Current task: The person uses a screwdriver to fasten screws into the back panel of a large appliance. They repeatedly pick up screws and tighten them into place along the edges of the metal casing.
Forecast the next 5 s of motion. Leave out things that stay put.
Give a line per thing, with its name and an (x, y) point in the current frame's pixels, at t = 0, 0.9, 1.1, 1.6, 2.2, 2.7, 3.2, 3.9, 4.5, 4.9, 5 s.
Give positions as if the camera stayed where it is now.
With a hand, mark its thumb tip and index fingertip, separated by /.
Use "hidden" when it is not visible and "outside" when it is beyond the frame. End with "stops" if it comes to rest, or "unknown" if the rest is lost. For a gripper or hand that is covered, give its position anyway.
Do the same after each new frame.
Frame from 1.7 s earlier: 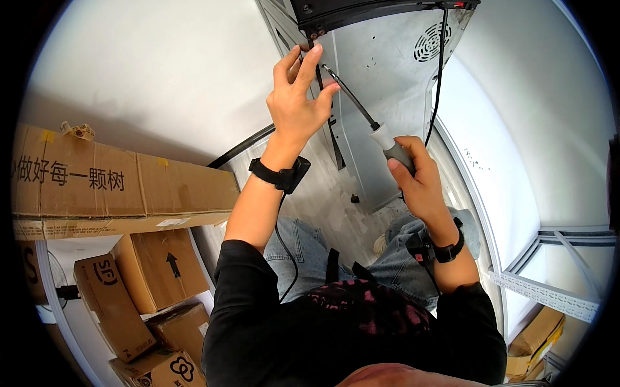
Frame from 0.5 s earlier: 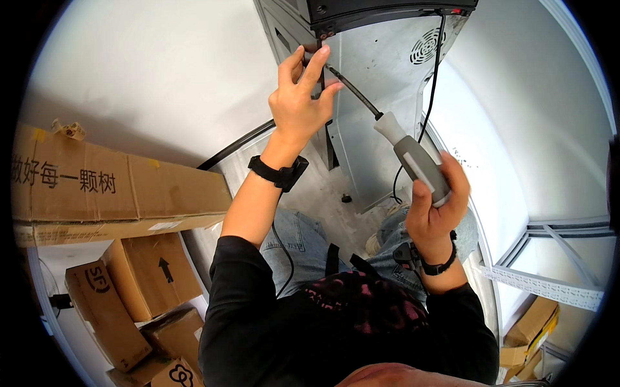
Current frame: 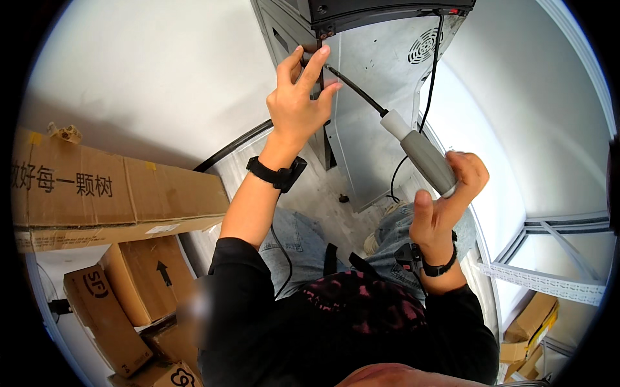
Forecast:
gray-handled screwdriver: (395, 125) (391, 125) (392, 125) (392, 122) (390, 124) (393, 120) (398, 119) (542, 137) (509, 147) (492, 159) (490, 162)
left hand: (336, 83)/(327, 48) (333, 83)/(324, 48) (334, 84)/(324, 48) (333, 84)/(323, 49) (333, 84)/(323, 48) (334, 84)/(323, 49) (336, 82)/(322, 49) (328, 95)/(317, 75) (449, 162)/(453, 155) (446, 152)/(447, 144) (446, 151)/(447, 144)
right hand: (423, 182)/(454, 152) (408, 185)/(452, 148) (412, 181)/(458, 148) (409, 177)/(469, 146) (409, 179)/(458, 144) (413, 173)/(456, 146) (433, 162)/(450, 150) (546, 173)/(533, 164) (504, 162)/(503, 150) (490, 166)/(487, 161) (487, 169)/(485, 164)

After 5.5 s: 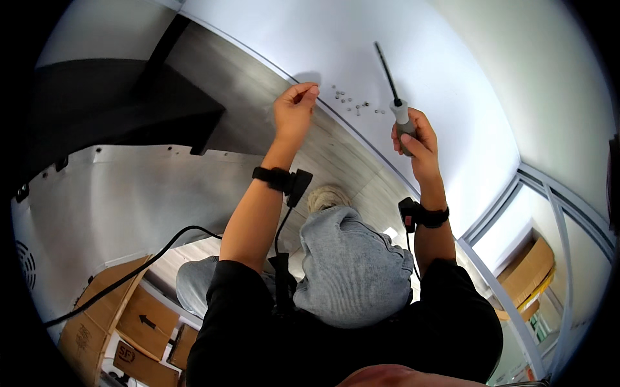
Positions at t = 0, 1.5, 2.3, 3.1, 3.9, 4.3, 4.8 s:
gray-handled screwdriver: (400, 112) (315, 158) (139, 212) (138, 214) (124, 229) (121, 220) (110, 252)
small metal screw: (318, 90) (62, 101) hidden hidden hidden hidden hidden
left hand: (314, 88)/(315, 85) (54, 117)/(68, 86) (52, 91)/(55, 82) (55, 99)/(63, 74) (41, 121)/(73, 103) (37, 128)/(72, 99) (49, 122)/(84, 79)
right hand: (401, 137)/(399, 115) (435, 260)/(490, 269) (256, 309)/(250, 359) (248, 307)/(243, 354) (273, 341)/(336, 292) (271, 324)/(341, 283) outside

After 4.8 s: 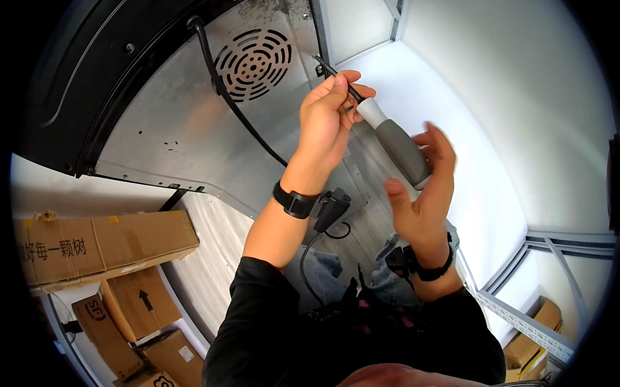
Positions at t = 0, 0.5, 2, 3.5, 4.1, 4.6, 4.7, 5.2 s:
gray-handled screwdriver: (371, 113) (374, 108) (434, 116) (445, 184) (444, 154) (406, 185) (365, 205) (247, 233)
small metal screw: hidden hidden hidden (414, 152) (380, 134) (288, 173) (254, 182) (195, 172)
left hand: (337, 73)/(359, 76) (339, 67)/(356, 75) (400, 84)/(401, 96) (410, 149)/(415, 152) (375, 133)/(383, 132) (276, 173)/(291, 166) (244, 182)/(259, 175) (192, 176)/(200, 170)
right hand: (405, 159)/(438, 123) (398, 163)/(444, 133) (460, 145)/(463, 134) (455, 196)/(455, 188) (458, 169)/(458, 151) (434, 214)/(444, 172) (398, 235)/(409, 194) (273, 272)/(266, 254)

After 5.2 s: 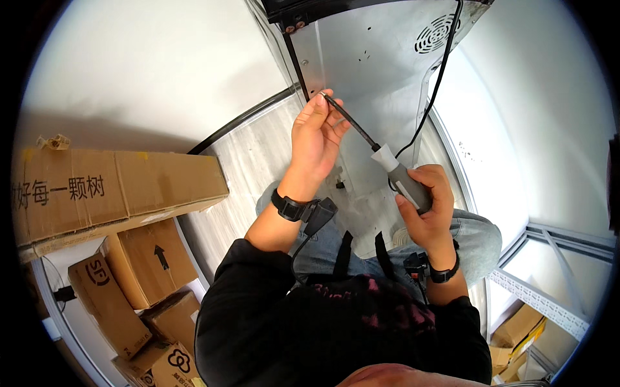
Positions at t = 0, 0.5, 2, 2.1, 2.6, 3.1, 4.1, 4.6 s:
gray-handled screwdriver: (385, 158) (368, 163) (367, 158) (365, 160) (365, 159) (360, 161) stops
small metal screw: (323, 94) (313, 91) (314, 92) (314, 92) (311, 93) stops
left hand: (318, 97)/(330, 93) (311, 97)/(321, 94) (327, 105)/(343, 114) (325, 107)/(340, 114) (330, 108)/(345, 116) (328, 112)/(341, 115) (324, 115)/(335, 116) (324, 115)/(331, 117)
right hand: (402, 196)/(412, 175) (381, 203)/(392, 182) (405, 197)/(417, 177) (389, 200)/(404, 179) (374, 206)/(400, 182) (374, 206)/(398, 177) (390, 197)/(387, 177) (401, 190)/(380, 180)

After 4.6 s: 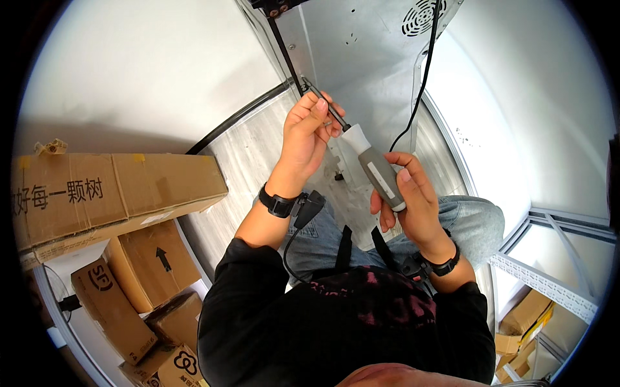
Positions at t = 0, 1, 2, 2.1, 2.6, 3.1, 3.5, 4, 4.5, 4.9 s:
gray-handled screwdriver: (356, 139) (352, 143) (408, 155) (438, 148) (507, 128) (485, 154) (483, 156) (464, 145) (464, 128) (481, 104)
small metal screw: hidden hidden hidden hidden hidden (448, 130) (449, 130) (442, 113) (435, 102) (438, 79)
left hand: (320, 98)/(327, 101) (321, 94)/(331, 105) (369, 97)/(382, 100) (393, 94)/(405, 97) (484, 109)/(482, 109) (448, 131)/(447, 127) (450, 130)/(448, 128) (438, 111)/(442, 112) (431, 101)/(435, 101) (434, 78)/(441, 79)
right hand: (404, 169)/(382, 161) (360, 195)/(376, 171) (440, 190)/(420, 204) (467, 183)/(449, 192) (518, 140)/(511, 140) (489, 164)/(485, 163) (486, 167)/(484, 164) (471, 156)/(471, 147) (474, 138)/(472, 127) (491, 118)/(493, 103)

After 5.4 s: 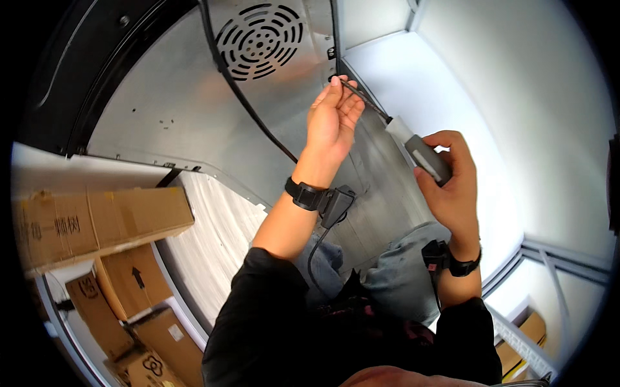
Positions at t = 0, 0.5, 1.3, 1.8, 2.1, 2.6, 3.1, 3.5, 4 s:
gray-handled screwdriver: (399, 131) (377, 139) (373, 132) (368, 132) (373, 128) (368, 130) stops
left hand: (333, 80)/(344, 81) (333, 80)/(343, 77) (328, 78)/(340, 75) (334, 81)/(347, 85) (342, 80)/(356, 86) (339, 78)/(355, 86) (337, 77)/(353, 84) stops
right hand: (422, 171)/(429, 146) (387, 176)/(398, 156) (382, 170)/(395, 149) (377, 181)/(399, 147) (387, 174)/(412, 150) (378, 173)/(397, 152) (380, 172)/(403, 150) (376, 173)/(396, 151) (377, 176)/(399, 153)

